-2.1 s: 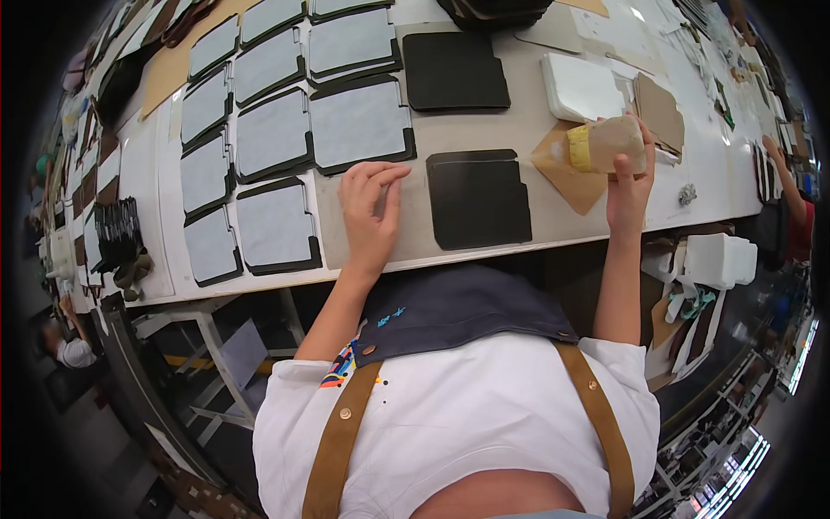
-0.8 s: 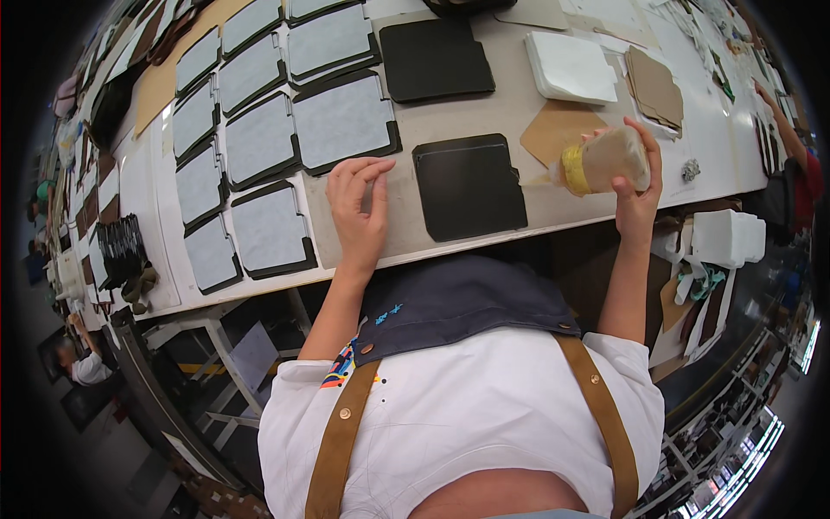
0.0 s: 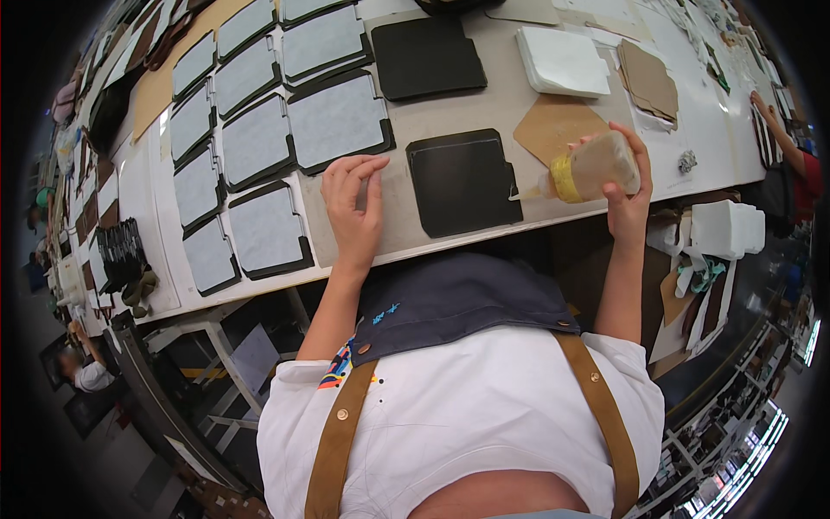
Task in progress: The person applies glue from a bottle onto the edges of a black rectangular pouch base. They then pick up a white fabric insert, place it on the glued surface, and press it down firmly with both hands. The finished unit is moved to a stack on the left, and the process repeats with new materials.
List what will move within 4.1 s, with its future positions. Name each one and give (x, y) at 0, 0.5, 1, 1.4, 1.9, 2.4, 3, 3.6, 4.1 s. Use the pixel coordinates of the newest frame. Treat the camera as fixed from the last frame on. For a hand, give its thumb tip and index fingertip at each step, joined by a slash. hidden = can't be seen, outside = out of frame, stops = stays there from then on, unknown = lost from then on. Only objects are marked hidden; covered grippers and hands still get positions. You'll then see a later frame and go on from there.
glue bottle with yellow label: (590, 170) (613, 210) (585, 254) (558, 265) (506, 265) (633, 185) stops
white fabric insert: hidden hidden hidden hidden hidden hidden (562, 58) (624, 54) (560, 41)
right hand: (603, 189)/(610, 125) (644, 222)/(638, 192) (581, 272)/(631, 249) (542, 288)/(608, 256) (500, 299)/(561, 239) (654, 199)/(662, 195) (554, 80)/(558, 77) (654, 70)/(647, 65) (563, 56)/(561, 62)

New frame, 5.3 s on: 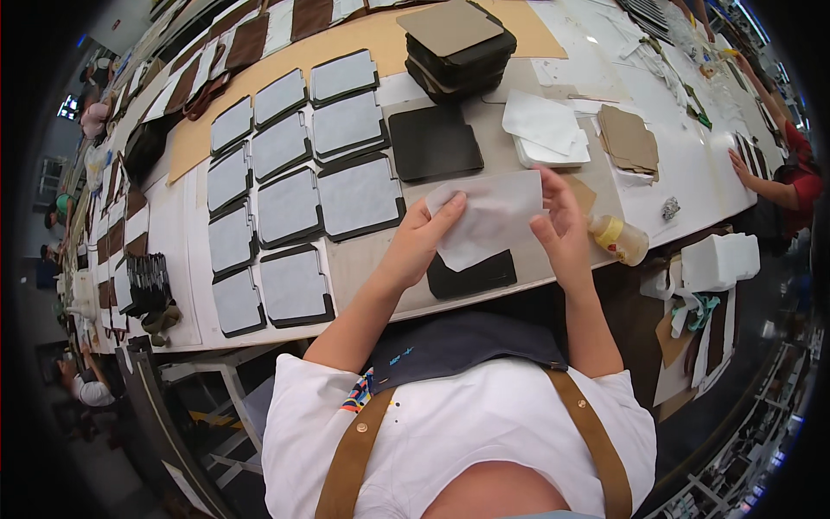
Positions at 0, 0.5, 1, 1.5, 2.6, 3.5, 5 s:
white fabric insert: (486, 215) (485, 241) (467, 253) stops
left hand: (461, 198)/(479, 196) (454, 254)/(434, 208) (440, 273)/(436, 245) (442, 271)/(433, 242) (439, 274)/(432, 245) (432, 275)/(425, 241) (433, 325)/(438, 286)
right hand: (531, 209)/(533, 178) (513, 234)/(514, 234) (491, 244)/(502, 240) (492, 242)/(504, 238) (496, 240)/(496, 226) (508, 237)/(510, 211) (487, 301)/(486, 281)

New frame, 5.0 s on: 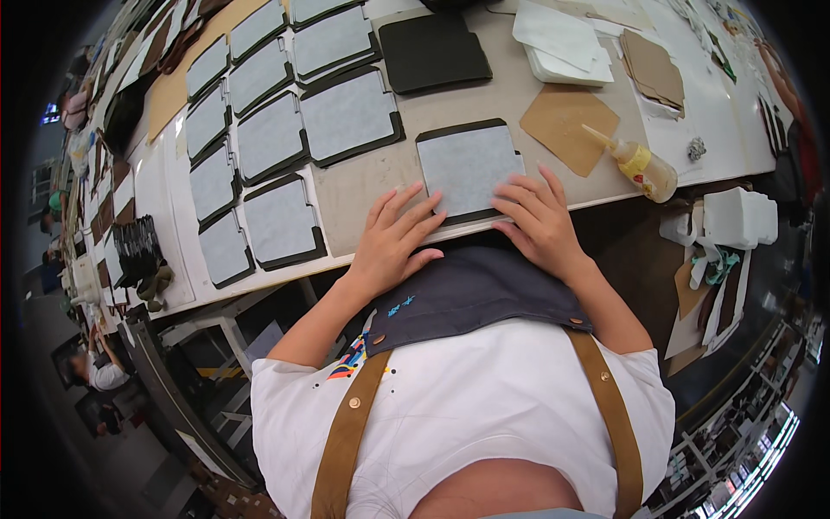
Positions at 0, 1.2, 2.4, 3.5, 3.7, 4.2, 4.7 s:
glue bottle with yellow label: (643, 170) (643, 170) (674, 171) (590, 166) (586, 165) (574, 170) (520, 170)
black pouch base: (471, 170) (277, 225) stops
white fabric insert: (469, 170) (277, 223) stops
left hand: (437, 256)/(443, 211) (236, 234)/(237, 234) (357, 319)/(411, 300) outside (101, 385)/(111, 432) (135, 256)/(133, 251) (144, 262)/(144, 248)
right hand: (498, 229)/(497, 206) (511, 191)/(510, 184) (684, 190)/(683, 172) (590, 183)/(632, 151) (584, 184)/(629, 151) (567, 189)/(614, 152) (515, 193)/(555, 144)

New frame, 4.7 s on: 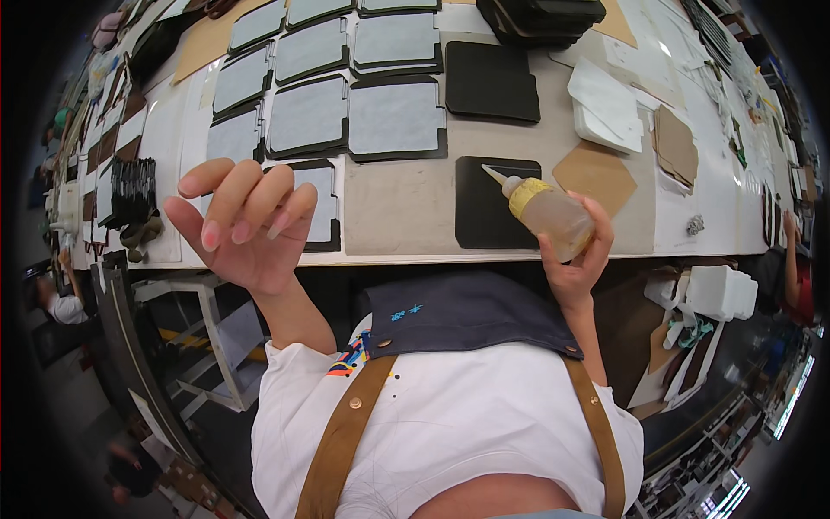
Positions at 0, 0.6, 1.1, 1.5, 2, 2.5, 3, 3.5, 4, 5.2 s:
glue bottle with yellow label: (549, 215) (547, 173) (543, 175) (539, 210) (631, 170) (619, 164) (623, 188) (627, 205) (623, 207) (585, 291)
left hand: (162, 211)/(173, 195) (170, 205)/(187, 186) (195, 192)/(211, 176) (198, 181)/(222, 156) (225, 161)/(246, 147) (336, 152)/(329, 161) (353, 159)/(349, 166) (353, 159)/(351, 163) (354, 159)/(353, 162) (358, 158)/(357, 159)
right hand: (537, 234)/(586, 200) (556, 198)/(585, 139) (557, 198)/(575, 136) (558, 231)/(562, 164) (646, 177)/(649, 155) (622, 172)/(643, 140) (624, 204)/(647, 158) (626, 220)/(646, 171) (622, 223)/(641, 173) (563, 310)/(627, 290)

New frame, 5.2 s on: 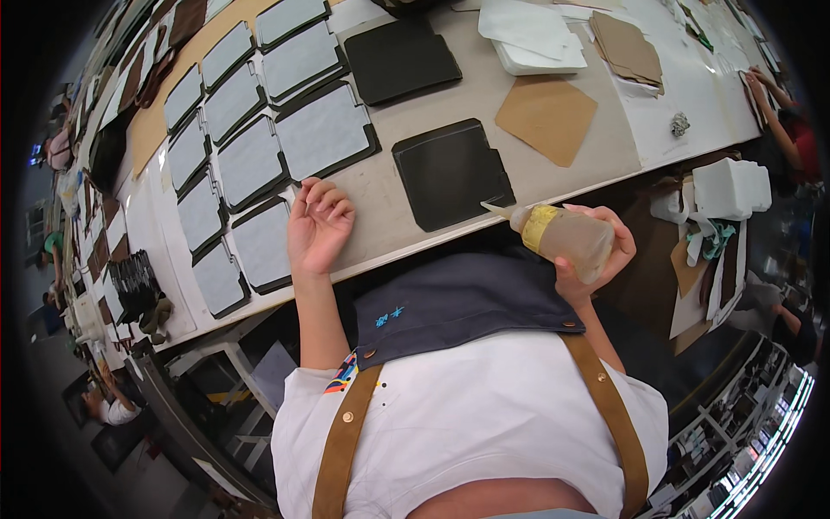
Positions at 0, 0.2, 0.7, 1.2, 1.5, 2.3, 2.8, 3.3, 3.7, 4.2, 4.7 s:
glue bottle with yellow label: (564, 237) (538, 242) (603, 169) (631, 150) stops
white fabric insert: (525, 26) (525, 26) (525, 26) (525, 26) (525, 23) (458, 125) (466, 160) (421, 150) (433, 150) (457, 165) (462, 175)
white fabric insert: hidden hidden hidden hidden hidden hidden (534, 135) (531, 35) stops
left hand: (305, 183)/(302, 185) (306, 183)/(304, 186) (305, 185)/(302, 187) (313, 179)/(316, 180) (333, 171)/(341, 172) (450, 125)/(463, 126) (445, 144)/(444, 144) (376, 141)/(396, 139) (388, 141)/(414, 133) (402, 150)/(419, 139) (429, 201)/(411, 158)
right hand: (549, 264)/(617, 221) (519, 276)/(590, 223) (637, 188)/(625, 159) (594, 83)/(604, 63) (523, 48)/(527, 45) (486, 176)/(511, 166) (535, 75)/(542, 99) (515, 50)/(531, 38) (514, 94)/(504, 81) (491, 152)/(482, 133) (493, 165)/(496, 161)

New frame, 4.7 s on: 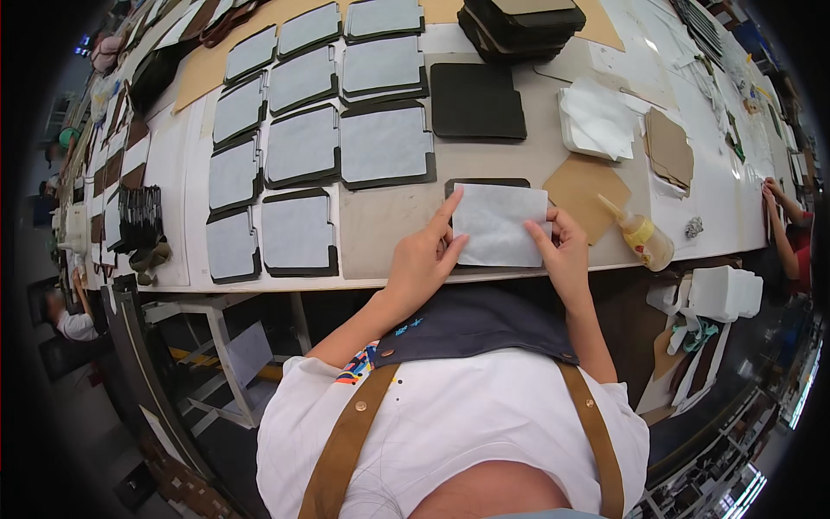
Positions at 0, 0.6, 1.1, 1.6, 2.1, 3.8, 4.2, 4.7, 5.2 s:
left hand: (463, 240)/(459, 196) (463, 241)/(458, 209) (462, 243)/(456, 206) (460, 243)/(455, 207) (450, 226)/(450, 198) (454, 294)/(465, 234) (459, 252)/(460, 203) (449, 238)/(456, 201) (444, 235)/(449, 204)
right hand: (528, 224)/(531, 221) (521, 219)/(530, 216) (524, 218)/(533, 198) (523, 221)/(527, 203) (521, 222)/(526, 204) (514, 294)/(530, 231) (502, 262)/(527, 196) (516, 226)/(525, 174) (516, 194)/(515, 178)

